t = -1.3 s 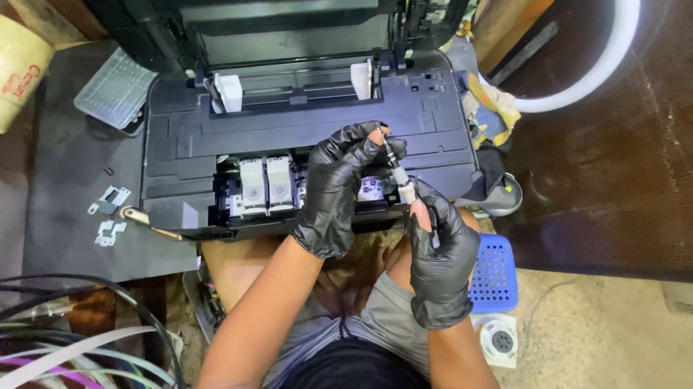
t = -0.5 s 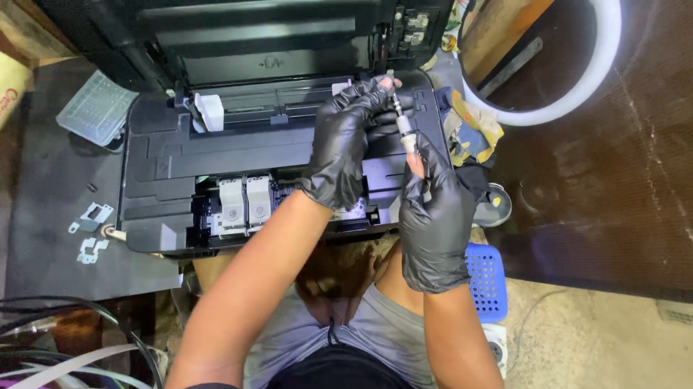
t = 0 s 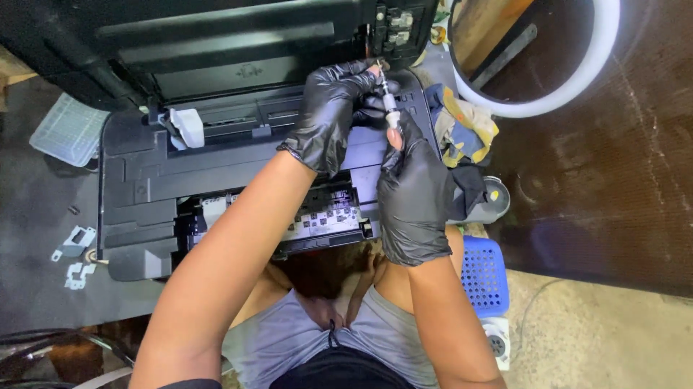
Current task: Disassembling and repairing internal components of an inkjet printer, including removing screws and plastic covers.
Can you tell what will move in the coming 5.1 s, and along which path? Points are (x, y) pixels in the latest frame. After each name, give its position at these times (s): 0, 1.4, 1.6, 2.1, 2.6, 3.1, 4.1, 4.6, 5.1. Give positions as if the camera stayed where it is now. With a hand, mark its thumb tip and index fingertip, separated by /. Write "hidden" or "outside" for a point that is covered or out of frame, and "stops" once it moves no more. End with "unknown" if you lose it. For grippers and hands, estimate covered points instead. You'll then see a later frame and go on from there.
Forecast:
black and white precision screwdriver: (394, 121) (395, 110) (395, 110) (395, 106) (393, 101) (393, 103) (396, 101) (397, 100) (392, 107)
small screw: (379, 63) (388, 56) (388, 55) (387, 51) (386, 48) (387, 48) (387, 46) (386, 45) (380, 51)
left hand: (374, 73)/(383, 64) (370, 58)/(384, 70) (372, 58)/(381, 70) (376, 53)/(382, 61) (374, 52)/(380, 54) (377, 55)/(383, 55) (385, 59)/(385, 70) (382, 64)/(382, 74) (385, 66)/(383, 75)
right hand: (397, 151)/(402, 119) (396, 137)/(408, 106) (395, 137)/(405, 108) (395, 140)/(403, 107) (396, 142)/(401, 100) (392, 137)/(398, 94) (399, 111)/(399, 86) (386, 110)/(401, 106) (372, 123)/(397, 97)

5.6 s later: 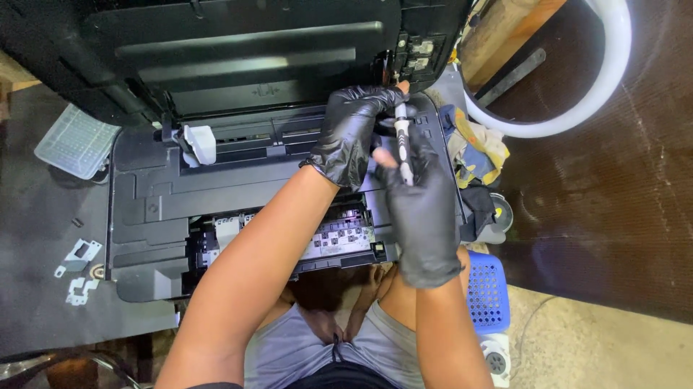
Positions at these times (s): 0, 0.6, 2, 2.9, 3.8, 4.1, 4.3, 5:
right hand: (373, 148)/(406, 127) (368, 159)/(413, 127) (401, 136)/(405, 128) (378, 137)/(413, 118) (413, 134)/(396, 159) (394, 142)/(410, 126) (404, 139)/(386, 156) (379, 140)/(412, 135)

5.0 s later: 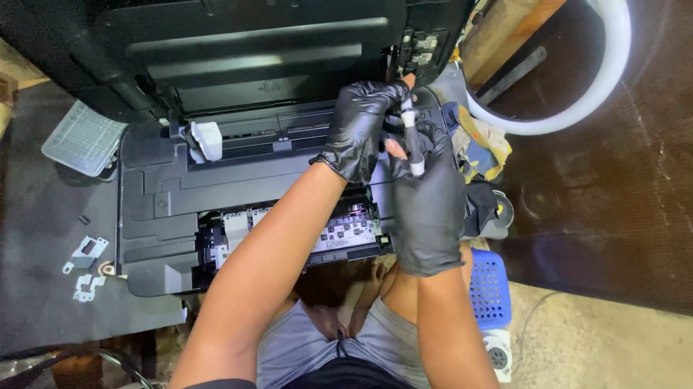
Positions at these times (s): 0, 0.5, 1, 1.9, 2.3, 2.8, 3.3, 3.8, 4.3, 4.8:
black and white precision screwdriver: (409, 122) (415, 114) (417, 114) (412, 119) (413, 113) (421, 110) (413, 115) (418, 115) (417, 111) (414, 111)
left hand: (403, 79)/(402, 93) (384, 80)/(389, 73) (390, 91)/(399, 91) (383, 89)/(396, 82) (382, 89)/(395, 97) (379, 84)/(391, 95) (375, 88)/(385, 100) (379, 90)/(386, 101) stops
right hand: (384, 139)/(416, 135) (404, 125)/(415, 125) (431, 119)/(418, 146) (404, 126)/(426, 127) (414, 127)/(415, 117) (423, 121)/(434, 114) (411, 131)/(420, 100) (399, 118)/(421, 103) (416, 118)/(426, 105) (415, 140)/(421, 114)

